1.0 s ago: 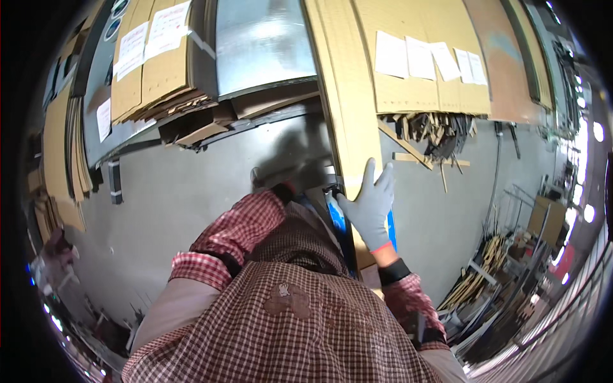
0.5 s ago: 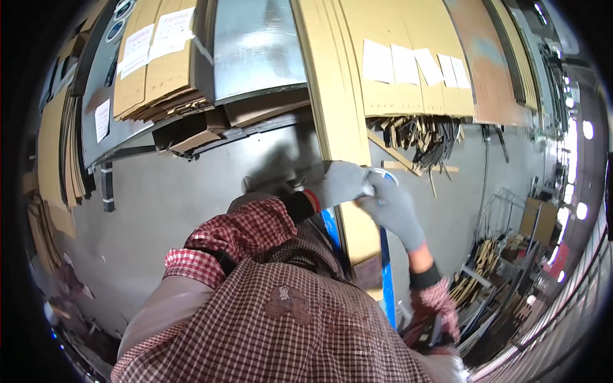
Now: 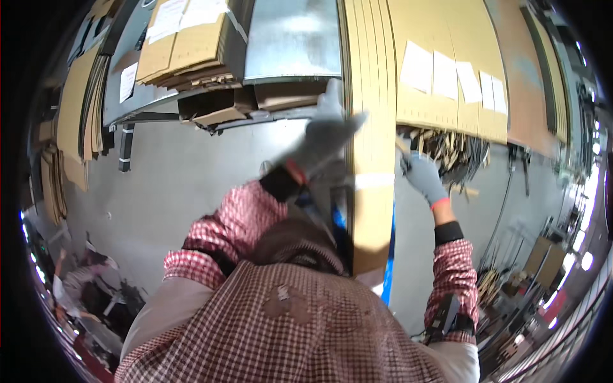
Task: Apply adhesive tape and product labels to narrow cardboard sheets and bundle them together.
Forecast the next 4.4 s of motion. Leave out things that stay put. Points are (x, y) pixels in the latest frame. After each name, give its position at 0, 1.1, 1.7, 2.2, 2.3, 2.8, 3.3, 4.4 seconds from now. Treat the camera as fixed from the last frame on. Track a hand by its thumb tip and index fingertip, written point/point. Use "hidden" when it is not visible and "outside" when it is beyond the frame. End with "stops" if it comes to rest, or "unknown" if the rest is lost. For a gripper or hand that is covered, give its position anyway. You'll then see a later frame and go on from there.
bundle of narrow cardboard sheets: (372, 105) (372, 105) (371, 179) (371, 175) (371, 173) (370, 191) (374, 265) (374, 260)
white adhesive tape roll: (406, 164) hidden (400, 198) (405, 174) (399, 181) (386, 199) (365, 226) (402, 188)
left hand: (382, 163)/(376, 144) (348, 177)/(350, 178) (385, 196)/(386, 188) (382, 198)/(393, 177) (382, 200)/(390, 182) (364, 187)/(357, 162) (358, 237)/(367, 186) (383, 188)/(386, 181)
right hand: (402, 169)/(400, 164) (388, 163)/(390, 151) (397, 202)/(402, 186) (399, 180)/(401, 180) (396, 182)/(395, 180) (396, 170)/(396, 165) (384, 242)/(365, 230) (399, 191)/(406, 173)

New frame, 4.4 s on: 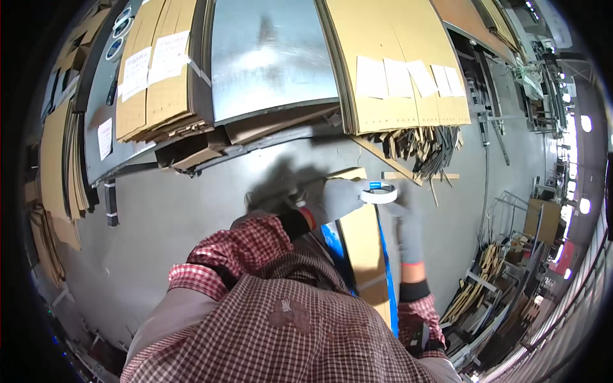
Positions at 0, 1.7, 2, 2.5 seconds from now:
bundle of narrow cardboard sheets: (368, 263) (215, 6) outside outside
white adhesive tape roll: (379, 192) (393, 221) (397, 194) (404, 169)
left hand: (362, 196)/(364, 189) (259, 142)/(260, 130) (234, 113)/(237, 96) (355, 86)/(319, 87)
right hand: (375, 197)/(379, 178) (387, 216)/(390, 218) (385, 196)/(389, 193) (400, 161)/(401, 157)

